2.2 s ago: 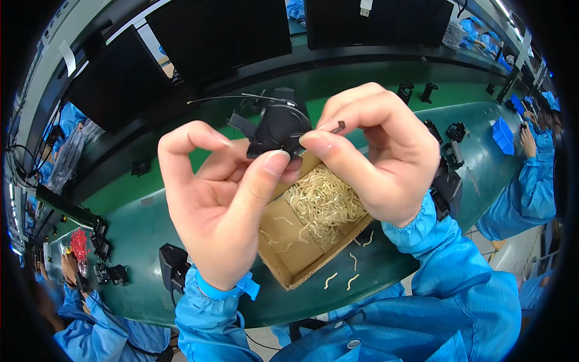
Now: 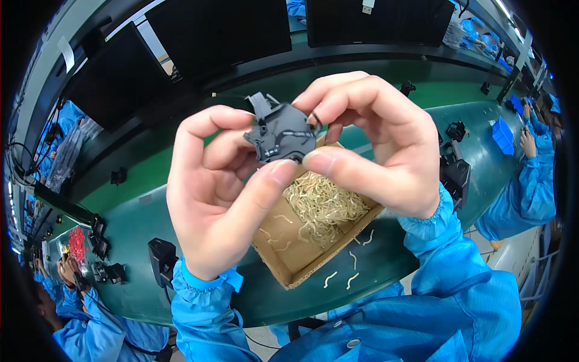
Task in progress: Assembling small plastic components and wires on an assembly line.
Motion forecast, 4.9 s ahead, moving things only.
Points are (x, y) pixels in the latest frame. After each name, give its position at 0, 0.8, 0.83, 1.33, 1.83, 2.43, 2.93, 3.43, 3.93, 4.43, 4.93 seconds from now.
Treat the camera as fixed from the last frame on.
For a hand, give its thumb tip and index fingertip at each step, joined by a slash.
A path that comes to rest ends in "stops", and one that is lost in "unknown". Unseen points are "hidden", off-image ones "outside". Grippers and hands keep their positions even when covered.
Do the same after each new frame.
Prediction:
black plastic housing with wire: (282, 132) (298, 146) (297, 145) (285, 139) (271, 145) (285, 138) (296, 100) hidden hidden hidden hidden
black plastic housing with wire: hidden hidden hidden hidden hidden hidden hidden (304, 110) (274, 110) (234, 100) (283, 128)
left hand: (286, 173)/(246, 107) (307, 190)/(277, 134) (305, 189)/(278, 133) (267, 179)/(251, 108) (271, 185)/(268, 148) (253, 166)/(264, 114) (244, 144)/(234, 98) (209, 135)/(229, 105) (222, 135)/(239, 123) (226, 124)/(250, 109) (278, 147)/(273, 129)
right hand: (326, 164)/(325, 121) (331, 142)/(336, 129) (331, 141)/(336, 129) (304, 180)/(308, 93) (286, 217)/(307, 101) (296, 188)/(312, 96) (297, 123)/(318, 82) (344, 88)/(338, 69) (289, 121)/(290, 114) (302, 130)/(292, 106) (307, 121)/(304, 106)

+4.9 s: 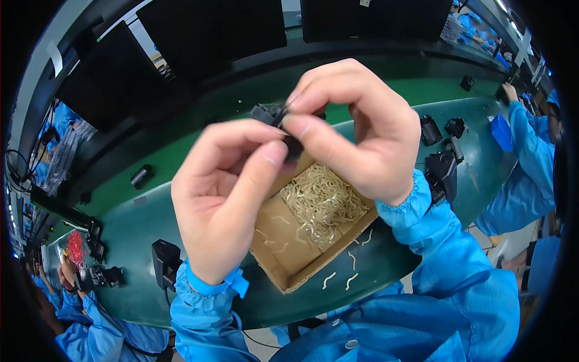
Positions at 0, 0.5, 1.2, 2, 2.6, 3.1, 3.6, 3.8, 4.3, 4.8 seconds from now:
black plastic housing with wire: (279, 129) (299, 164) (311, 156) (279, 111) (285, 127) (292, 131) (275, 142) (272, 145) (271, 159) (266, 158)
left hand: (274, 149)/(268, 129) (198, 169)/(279, 155) (292, 196)/(302, 163) (226, 164)/(248, 148) (279, 160)/(244, 96) (294, 170)/(255, 108) (246, 171)/(233, 113) (243, 180)/(246, 110) (246, 193)/(251, 138) (282, 187)/(273, 139)
right hand: (305, 120)/(301, 104) (327, 170)/(298, 152) (306, 198)/(309, 145) (341, 105)/(333, 101) (321, 136)/(326, 103) (327, 136)/(331, 119) (298, 170)/(314, 111) (284, 195)/(309, 104) (281, 214)/(308, 122) (288, 199)/(303, 123)

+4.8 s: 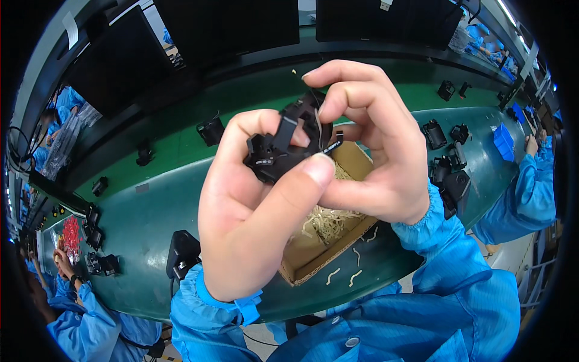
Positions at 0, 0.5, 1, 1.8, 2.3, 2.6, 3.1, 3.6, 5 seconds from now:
black plastic housing with wire: (289, 141) (300, 130) (328, 86) hidden hidden hidden hidden hidden hidden
black plastic housing with wire: (211, 130) (211, 130) (193, 138) (280, 154) (328, 126) (285, 94) (330, 109) (334, 117) (317, 107)
left hand: (310, 164)/(299, 122) (270, 152)/(287, 106) (188, 137)/(178, 121) (273, 148)/(286, 116) (298, 146)/(300, 102) (261, 118)/(246, 83) (313, 155)/(315, 126) (312, 174)/(321, 140) (307, 140)/(276, 89)
right hand: (307, 183)/(327, 110) (311, 169)/(328, 103) (323, 91)/(334, 76) (324, 199)/(294, 107) (326, 175)/(300, 85) (323, 141)/(324, 79) (347, 137)/(362, 102) (341, 179)/(337, 134) (346, 119)/(344, 102)

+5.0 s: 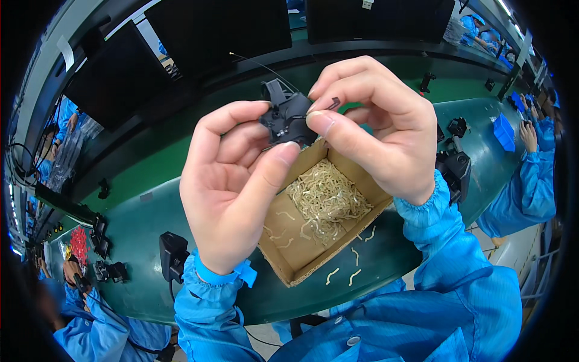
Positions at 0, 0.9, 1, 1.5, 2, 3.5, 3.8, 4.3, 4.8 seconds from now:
black plastic housing with wire: (289, 118) (284, 130) (279, 132) (270, 148) (282, 133) (345, 51) hidden hidden hidden
black plastic housing with wire: (425, 84) (425, 84) (425, 84) (425, 84) (425, 84) (425, 84) (425, 84) (302, 138) (265, 120)
left hand: (287, 148)/(257, 101) (260, 160)/(244, 103) (257, 168)/(255, 113) (295, 181)/(278, 136) (248, 154)/(255, 108) (238, 127)/(229, 76) (251, 138)/(262, 109) (263, 125)/(268, 99) (250, 135)/(234, 97)
right hand: (326, 124)/(322, 108) (293, 186)/(303, 89) (288, 190)/(305, 91) (290, 188)/(305, 110) (290, 177)/(298, 95) (343, 69)/(356, 35) (333, 98)/(342, 75) (327, 116)/(304, 81) (312, 154)/(313, 115)

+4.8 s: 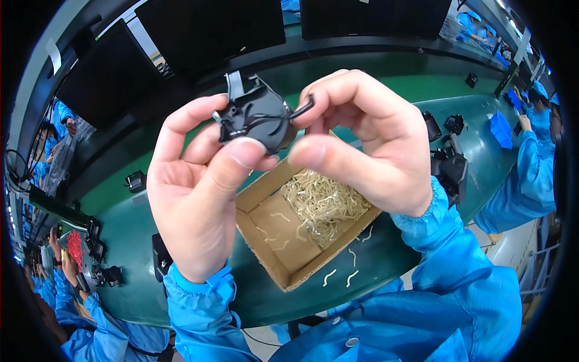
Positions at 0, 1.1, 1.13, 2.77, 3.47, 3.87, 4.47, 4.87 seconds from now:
black plastic housing with wire: (258, 118) (292, 124) (292, 126) (293, 125) (290, 126) (291, 134) (277, 131) (289, 129)
left hand: (241, 134)/(224, 93) (295, 174)/(298, 157) (297, 175)/(299, 160) (303, 172)/(268, 106) (294, 167)/(261, 100) (298, 182)/(268, 113) (273, 174)/(237, 97) (299, 176)/(267, 98)
right hand: (309, 155)/(310, 112) (324, 149)/(310, 131) (325, 141)/(313, 125) (326, 122)/(339, 110) (327, 140)/(336, 121) (333, 126)/(346, 112) (308, 159)/(332, 108) (339, 138)/(339, 123)

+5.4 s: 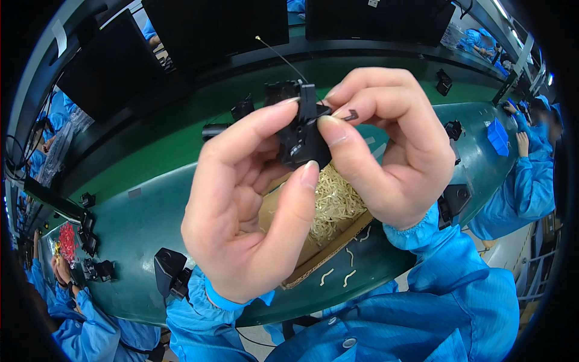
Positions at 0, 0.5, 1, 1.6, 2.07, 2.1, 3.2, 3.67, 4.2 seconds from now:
black plastic housing with wire: (300, 127) (293, 139) (282, 133) (285, 141) (282, 150) (282, 151) (282, 151) (288, 136) (302, 92)
left hand: (309, 176)/(282, 99) (289, 176)/(270, 107) (258, 173)/(241, 98) (263, 167)/(280, 121) (280, 180)/(283, 138) (281, 181)/(285, 138) (289, 186)/(283, 145) (254, 152)/(263, 107) (248, 110)/(244, 90)
right hand: (337, 125)/(351, 112) (326, 131)/(342, 121) (294, 186)/(325, 109) (292, 197)/(333, 122) (298, 197)/(328, 145) (298, 198)/(328, 145) (306, 195)/(333, 156) (305, 186)/(328, 127) (309, 115)/(330, 88)

